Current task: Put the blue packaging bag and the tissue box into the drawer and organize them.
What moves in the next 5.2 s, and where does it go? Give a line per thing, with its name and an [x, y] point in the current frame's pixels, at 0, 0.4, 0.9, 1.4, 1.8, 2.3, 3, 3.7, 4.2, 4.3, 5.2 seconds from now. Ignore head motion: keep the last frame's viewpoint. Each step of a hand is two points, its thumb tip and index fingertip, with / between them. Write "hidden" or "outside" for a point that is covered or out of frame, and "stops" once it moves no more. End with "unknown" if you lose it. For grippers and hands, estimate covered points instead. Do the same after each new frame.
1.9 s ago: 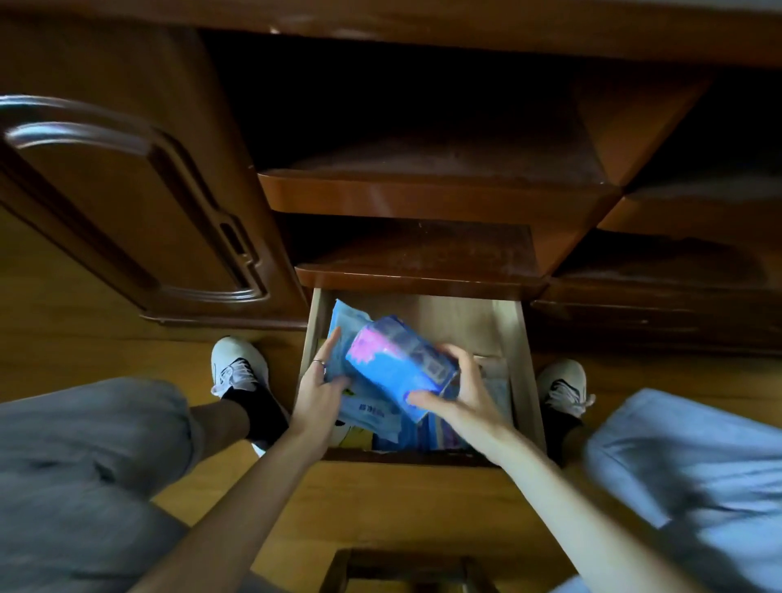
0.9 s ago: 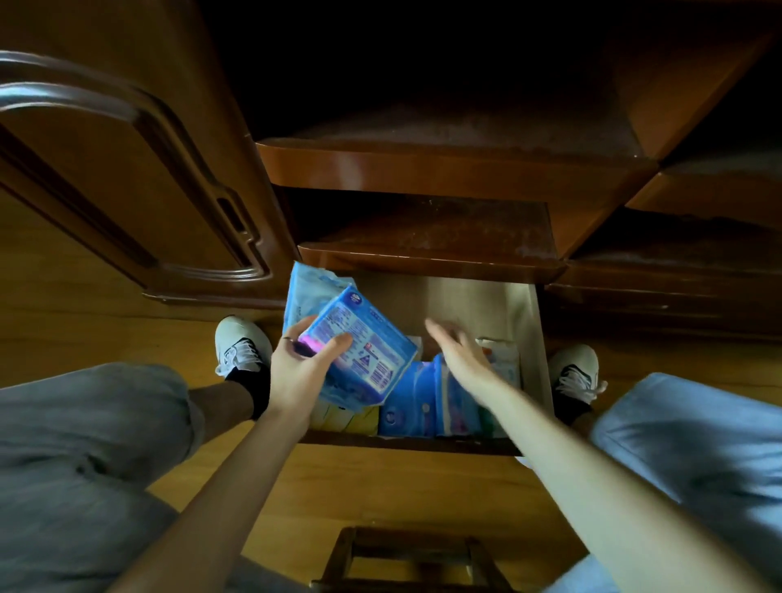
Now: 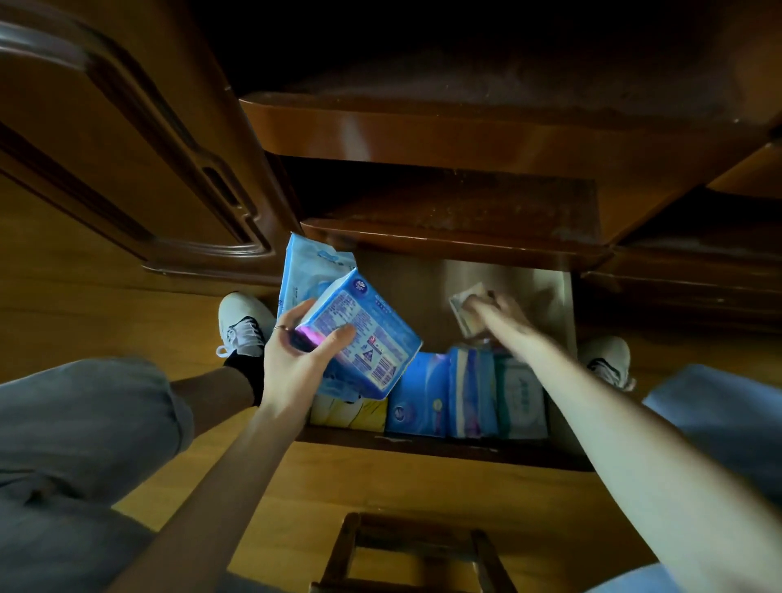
light blue wet wipes pack: [312, 284] [317, 299] [340, 315] [328, 326] [337, 324] [335, 326] [340, 328] [337, 331] [338, 327] [340, 324] [343, 322]
blue tissue pack with pink flower: [362, 334] [369, 347] [398, 348] [442, 308] [433, 321] [434, 324] [443, 311] [440, 315] [442, 303] [445, 303] [431, 327]
small beige pocket tissue pack: [470, 311] [530, 370] [473, 392] [496, 331] [483, 330] [488, 331] [492, 322] hidden hidden hidden hidden
left hand: [350, 329]/[322, 306] [361, 335]/[326, 311] [380, 339]/[366, 324] [323, 346]/[314, 311] [331, 344]/[322, 311] [329, 346]/[322, 312] [332, 347]/[328, 312] [333, 348]/[326, 315] [333, 346]/[327, 313] [335, 345]/[330, 311] [337, 339]/[330, 306]
right hand: [461, 296]/[472, 296] [519, 343]/[526, 338] [430, 351]/[429, 366] [465, 305]/[471, 282] [449, 313]/[461, 295] [452, 320]/[460, 305] [475, 333]/[475, 309] [468, 323]/[452, 292] [429, 311]/[451, 266] [432, 312]/[457, 271] [414, 329]/[437, 290]

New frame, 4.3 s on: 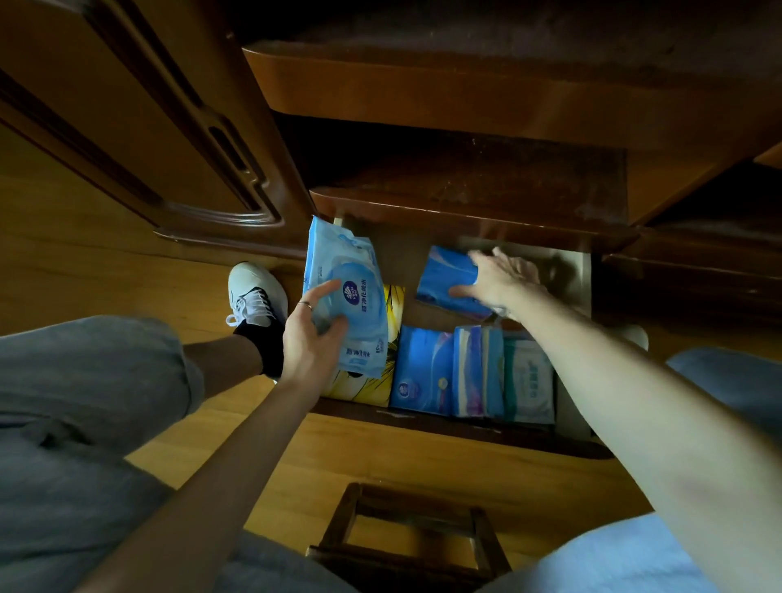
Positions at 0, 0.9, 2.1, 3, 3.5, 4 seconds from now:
light blue wet wipes pack: [347, 297] [349, 295] [381, 354] [396, 334] [391, 329] [436, 330]
blue tissue pack with pink flower: [457, 281] [441, 304] [449, 307] stops
small beige pocket tissue pack: hidden hidden [523, 385] [544, 338] [568, 346] [616, 363]
bunch of white and teal wipe packets: [529, 380] [529, 380] [529, 380] [534, 378] [575, 349] [496, 392]
left hand: [341, 318]/[337, 283] [343, 312]/[337, 278] [358, 316]/[360, 326] [374, 297]/[375, 306] [368, 291]/[370, 299] [437, 311]/[448, 317]
right hand: [442, 290]/[471, 248] [423, 306]/[449, 268] [478, 349]/[475, 344] [519, 362]/[535, 331] [580, 336]/[597, 295] [515, 365]/[528, 324]

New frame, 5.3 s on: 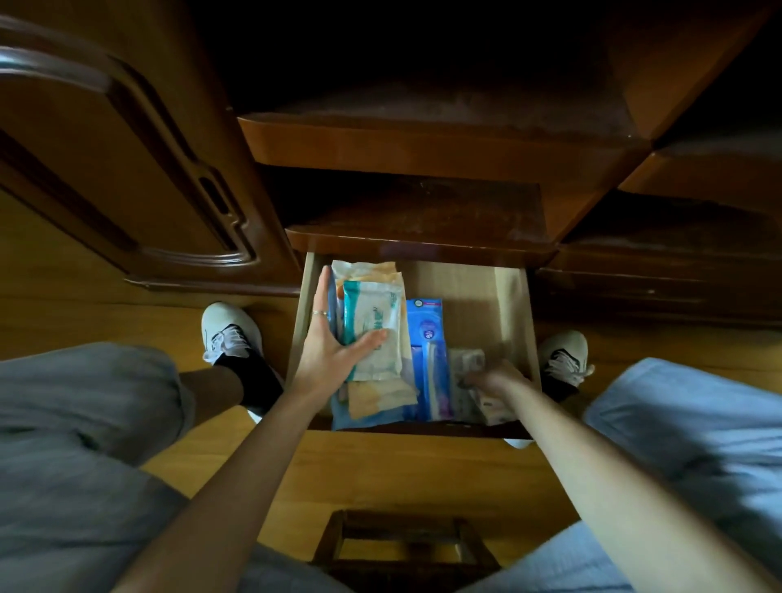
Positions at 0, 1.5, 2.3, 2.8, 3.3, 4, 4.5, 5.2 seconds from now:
light blue wet wipes pack: [348, 410] [331, 418] [472, 409] [456, 387] [449, 334] [449, 343] [450, 383] [450, 383]
small beige pocket tissue pack: [492, 405] [443, 378] [572, 398] [546, 406] [543, 405] [540, 401] [519, 388] [474, 383]
bunch of white and teal wipe packets: [373, 334] [334, 328] [491, 345] [490, 364] [486, 360] [483, 358] [472, 360] [472, 360]
stack of pale yellow and blue packets: [455, 384] [402, 357] [359, 353] [359, 353] [359, 353] [359, 353] [359, 353] [380, 337]
left hand: [384, 333]/[331, 269] [342, 324]/[284, 259] [496, 339]/[453, 309] [494, 361]/[475, 351] [497, 365]/[445, 354] [476, 377]/[464, 374] [474, 372]/[472, 330] [376, 378]/[376, 313]
right hand: [457, 385]/[471, 377] [400, 331]/[403, 325] [560, 337]/[556, 350] [542, 350]/[537, 355] [537, 352]/[533, 355] [533, 352]/[531, 357] [505, 335]/[523, 323] [456, 336]/[459, 332]

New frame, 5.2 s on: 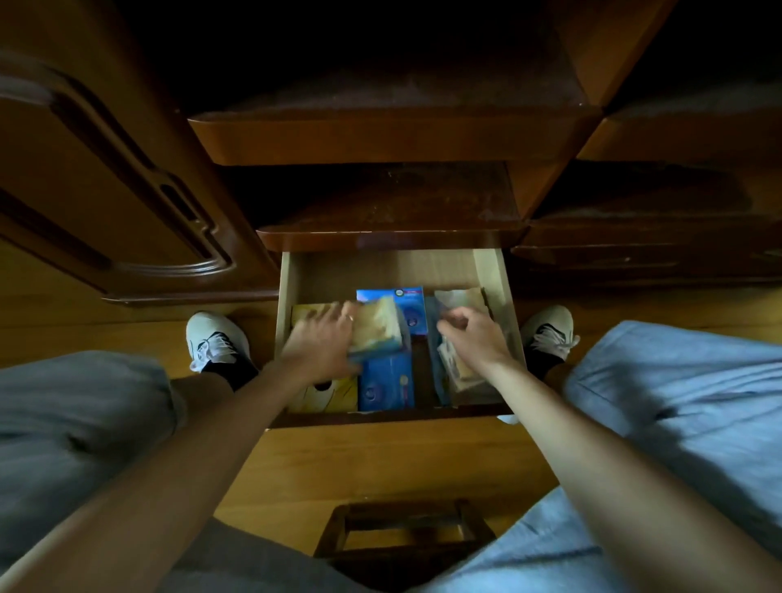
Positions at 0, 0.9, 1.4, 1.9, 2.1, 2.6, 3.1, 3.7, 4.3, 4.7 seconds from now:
small beige pocket tissue pack: [459, 364] [448, 371] [365, 299] [367, 304] [368, 305] [376, 307] [372, 300] [389, 305] [403, 327] [400, 328]
stack of pale yellow and blue packets: [364, 329] [340, 272] [329, 270] [330, 272] [331, 273] [331, 279] stops
left hand: [363, 370]/[357, 305] [346, 287]/[343, 259] [308, 321]/[300, 290] [313, 296]/[307, 272] [319, 292]/[320, 271] [310, 300]/[310, 304] [316, 297]/[311, 296] [322, 290]/[327, 261] [340, 290]/[356, 279] [333, 290]/[338, 293]
right hand: [437, 320]/[441, 316] [418, 328]/[420, 332] [347, 278]/[353, 284] [353, 278]/[367, 269] [354, 281]/[365, 270] [355, 287]/[362, 280] [359, 273]/[362, 257] [368, 278]/[363, 280] [373, 289]/[383, 288] [381, 290]/[384, 288]

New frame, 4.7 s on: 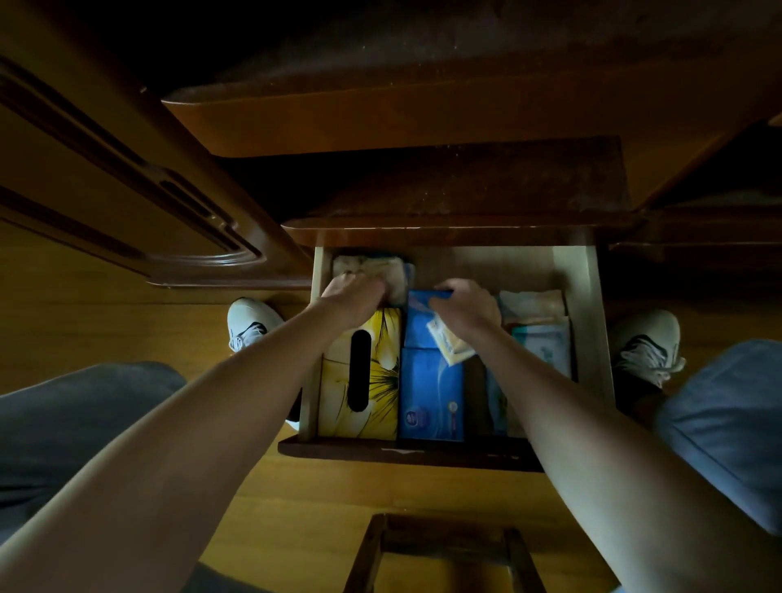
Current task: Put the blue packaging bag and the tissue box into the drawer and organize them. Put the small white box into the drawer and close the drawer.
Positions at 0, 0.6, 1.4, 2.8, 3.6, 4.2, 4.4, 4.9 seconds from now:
small beige pocket tissue pack: [451, 340] [472, 333] [495, 398] [481, 416] [482, 424] stops
left hand: [373, 290]/[380, 292] [391, 291]/[395, 285] [445, 385]/[434, 364] [415, 389]/[417, 376] unknown
right hand: [430, 294]/[434, 288] [469, 273]/[459, 288] [494, 393]/[494, 353] [486, 407]/[485, 401] unknown

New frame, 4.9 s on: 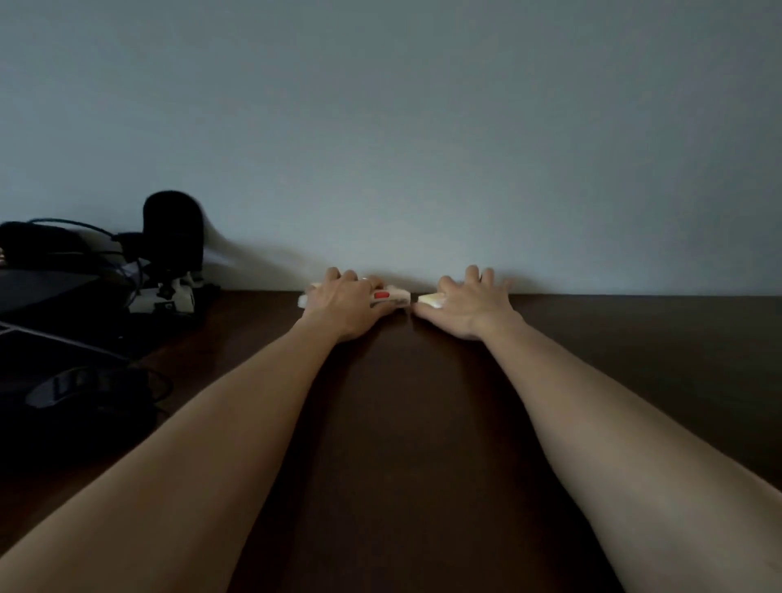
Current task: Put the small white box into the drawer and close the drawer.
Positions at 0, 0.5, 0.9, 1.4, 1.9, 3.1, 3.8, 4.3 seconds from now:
small white pack with red label: [389, 297] [376, 426] [251, 580] outside hidden outside outside outside
small beige pocket tissue pack: [310, 297] [227, 410] outside hidden hidden hidden hidden hidden
small white and blue printed pack: [463, 305] [472, 363] outside [330, 533] hidden outside outside outside
small cream and white pack: [431, 300] [466, 420] outside [370, 532] hidden outside outside outside
left hand: [400, 299]/[378, 285] [390, 445]/[360, 376] outside/[242, 436] outside/[177, 542] unknown
right hand: [411, 305]/[443, 294] [432, 444]/[457, 378] outside/[454, 573] [331, 587]/[328, 471] unknown

